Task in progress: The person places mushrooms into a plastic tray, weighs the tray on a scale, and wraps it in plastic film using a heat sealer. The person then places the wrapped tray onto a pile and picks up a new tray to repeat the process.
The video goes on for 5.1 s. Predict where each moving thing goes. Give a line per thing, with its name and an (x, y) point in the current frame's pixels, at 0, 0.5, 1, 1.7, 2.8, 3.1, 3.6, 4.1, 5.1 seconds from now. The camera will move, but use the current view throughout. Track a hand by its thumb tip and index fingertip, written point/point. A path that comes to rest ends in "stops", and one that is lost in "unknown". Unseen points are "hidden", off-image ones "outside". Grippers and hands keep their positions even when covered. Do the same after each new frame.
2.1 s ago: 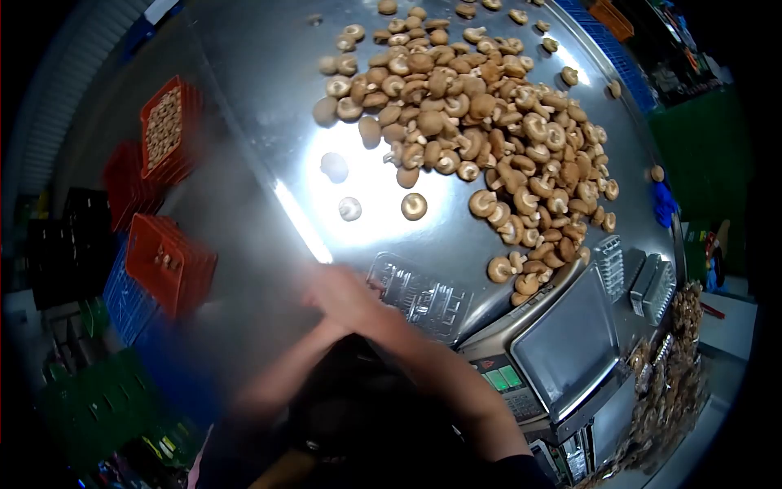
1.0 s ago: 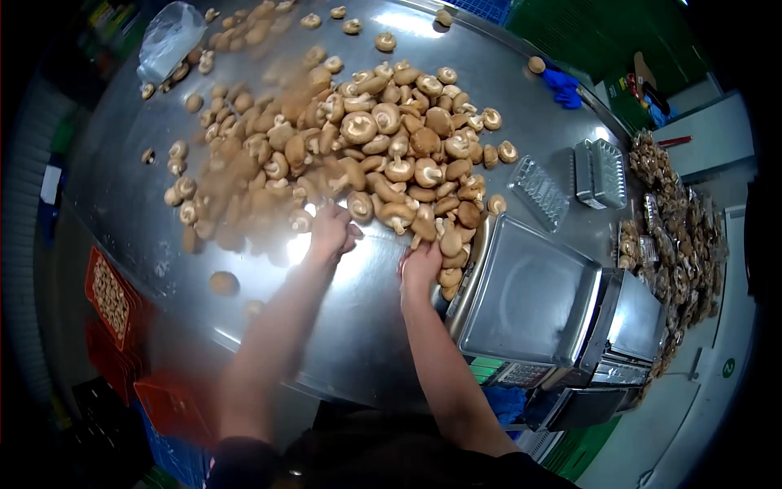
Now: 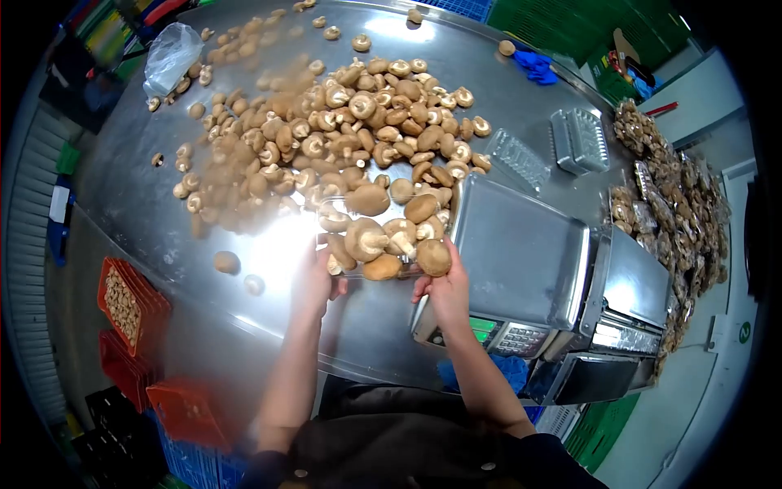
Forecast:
clear plastic mushroom tray: (384, 235) (506, 262) (522, 271) (523, 269) (564, 286) (635, 307) (653, 299) (657, 303) (637, 377)
sheet of plastic film: hidden hidden hidden hidden hidden hidden (633, 340) (635, 339) (638, 369)
left hand: (330, 244)/(337, 241) (472, 260)/(468, 250) (484, 258)/(480, 233) (536, 267)/(529, 230) (520, 290)/(522, 263) (615, 311)/(616, 290) (638, 302)/(638, 288) (628, 341)/(635, 335) (636, 357)/(628, 362)
right hand: (432, 269)/(441, 235) (541, 289)/(551, 267) (546, 308)/(567, 277) (534, 272)/(549, 247) (588, 302)/(606, 273) (646, 319)/(658, 296) (665, 312)/(669, 294) (658, 346)/(660, 343) (657, 367)/(652, 372)

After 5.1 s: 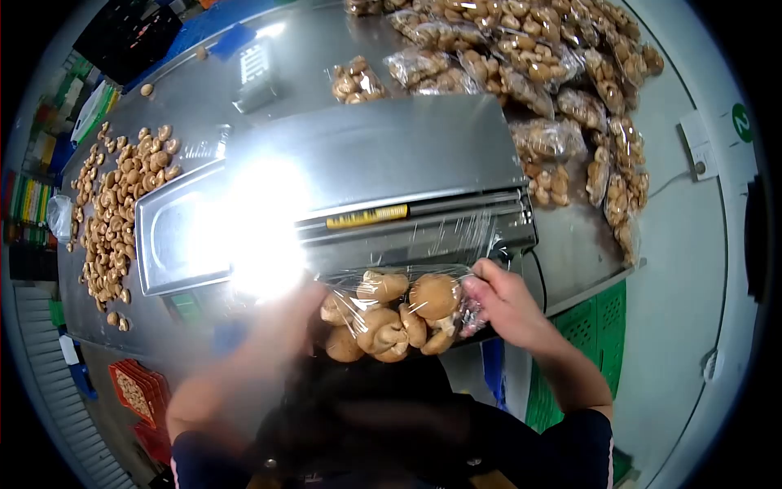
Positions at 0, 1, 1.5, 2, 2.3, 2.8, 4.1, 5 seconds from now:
clear plastic mushroom tray: (391, 318) (340, 397) (336, 476) (478, 324) (605, 256) stops
clear plastic mushroom tray: hidden hidden hidden hidden hidden hidden (191, 150) (144, 132)
sheet of plastic film: (397, 300) (340, 398) (337, 483) (480, 332) (606, 256) hidden hidden hidden
left hand: (315, 285)/(313, 297) (315, 385)/(309, 369) (343, 462)/(400, 435) (372, 383)/(386, 378) (332, 373)/(343, 372) (264, 364)/(275, 363) (103, 282)/(100, 286) (100, 288)/(98, 281)
right hand: (466, 281)/(470, 291) (356, 375)/(348, 385) (370, 402)/(364, 388) (550, 335)/(526, 331) (601, 297)/(589, 292) (505, 274)/(507, 296) (200, 167)/(195, 129) (145, 134)/(148, 120)

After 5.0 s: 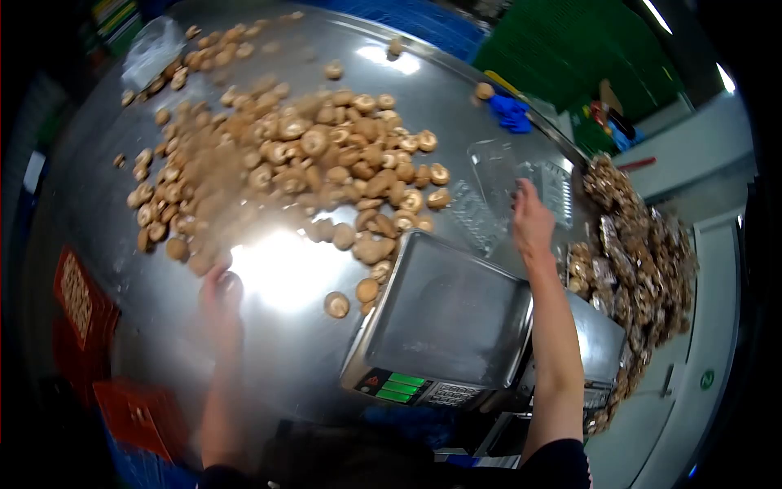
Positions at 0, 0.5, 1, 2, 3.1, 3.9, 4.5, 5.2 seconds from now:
clear plastic mushroom tray: (499, 177) (244, 348) (237, 224) (374, 297) (463, 336) (463, 336) (458, 339) (590, 369)
round brown mushroom: hidden hidden hidden hidden hidden (426, 368) (425, 345) (574, 378)
left hand: (237, 282)/(229, 261) (199, 346)/(204, 345) (208, 231)/(211, 226) (319, 317)/(317, 298) (269, 283)/(266, 269) (335, 344)/(331, 324) (406, 320)/(412, 312) (568, 359)/(567, 350)
right hand: (517, 196)/(524, 181) (268, 339)/(273, 319) (273, 228)/(271, 230) (432, 322)/(433, 299) (299, 332)/(305, 305) (411, 382)/(428, 369) (499, 349)/(497, 335) (608, 371)/(605, 359)

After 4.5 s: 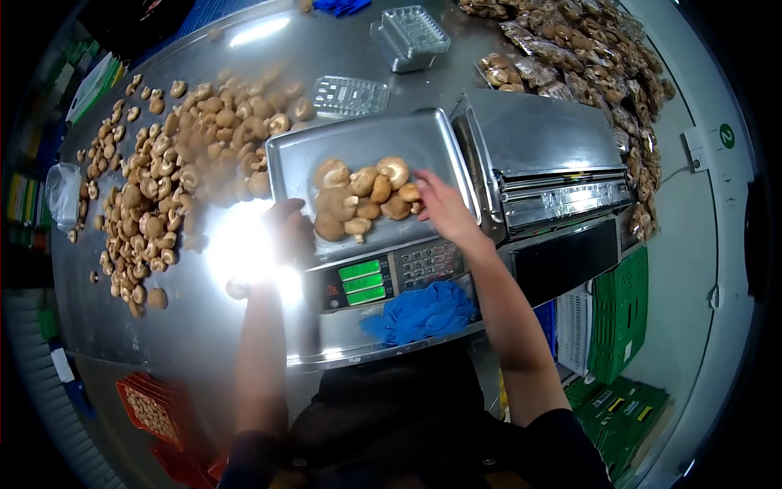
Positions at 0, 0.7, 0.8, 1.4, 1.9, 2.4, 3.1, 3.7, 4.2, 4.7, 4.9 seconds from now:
clear plastic mushroom tray: (362, 200) (557, 150) (575, 145) (596, 144) (596, 144) (595, 153) (570, 260) (516, 337) (573, 367) (580, 374) (597, 353)
sheet of plastic film: hidden (553, 202) (553, 202) (571, 199) (616, 178) (574, 158) (557, 264) (506, 341) (560, 375) (571, 379) (588, 358)
round brown mushroom: (330, 225) (535, 166) (556, 158) (583, 153) (583, 153) (585, 168) hidden hidden hidden hidden hidden
left hand: (296, 214)/(303, 205) (505, 148)/(501, 140) (536, 140)/(531, 134) (552, 194)/(563, 176) (619, 170)/(620, 174) (576, 131)/(566, 136) (548, 248)/(542, 255) (487, 318)/(496, 331) (538, 291)/(518, 312) (632, 323)/(626, 320) (623, 305)/(618, 316)
right hand: (420, 185)/(416, 175) (587, 146)/(577, 136) (604, 145)/(593, 138) (630, 186)/(628, 172) (678, 170)/(672, 167) (620, 134)/(619, 142) (606, 235)/(602, 246) (547, 312)/(551, 315) (562, 343)/(549, 337) (555, 331)/(546, 330) (620, 290)/(615, 281)

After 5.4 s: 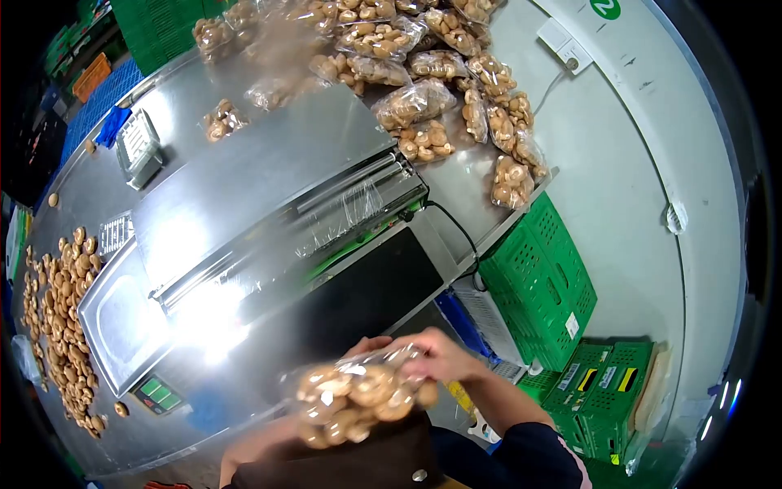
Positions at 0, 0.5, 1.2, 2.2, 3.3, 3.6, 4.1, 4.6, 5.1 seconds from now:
clear plastic mushroom tray: (360, 396) (504, 194) hidden hidden hidden hidden hidden hidden hidden
clear plastic mushroom tray: hidden hidden (111, 242) (111, 242) (111, 242) (111, 242) (111, 242) (109, 244) (95, 250)
sheet of plastic film: (360, 396) (504, 194) hidden hidden hidden hidden hidden hidden hidden
heap of loose mushrooms: (66, 324) (66, 324) (66, 324) (69, 323) (67, 352) (72, 350) (67, 356) stops
left hand: (366, 341)/(392, 349) (282, 363)/(295, 362) (119, 425)/(121, 421) (84, 322)/(76, 311) (88, 377)/(80, 367) (99, 348)/(91, 330) (92, 405)/(82, 398) (130, 420)/(114, 411) (135, 442)/(125, 430)
right hand: (402, 369)/(382, 355) (534, 202)/(539, 201) (112, 284)/(120, 286) (60, 255)/(65, 246) (79, 251)/(80, 239) (76, 306)/(78, 290) (69, 385)/(63, 368) (113, 259)/(97, 228) (99, 255)/(77, 233)

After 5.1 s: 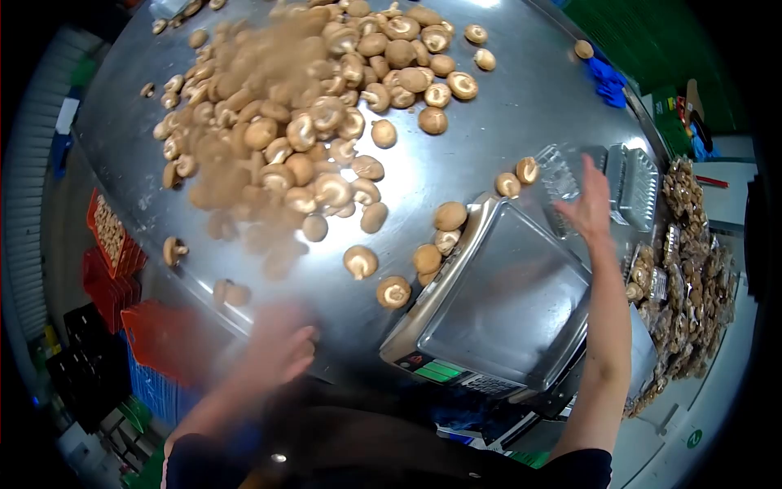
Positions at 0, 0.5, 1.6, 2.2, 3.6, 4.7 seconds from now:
clear plastic mushroom tray: (562, 186) (394, 386) (277, 172) (302, 259) (535, 342) (535, 342)
large brown mushroom: hidden hidden hidden (278, 299) (504, 391) (551, 370)
left hand: (313, 357)/(312, 328) (281, 331)/(243, 273) (244, 196)/(243, 186) (255, 279)/(258, 254) (513, 314)/(512, 280) (483, 398)/(494, 374)
right hand: (562, 201)/(587, 156) (381, 394)/(365, 332) (320, 186)/(322, 170) (360, 280)/(369, 249) (495, 400)/(524, 389) (523, 396)/(540, 392)

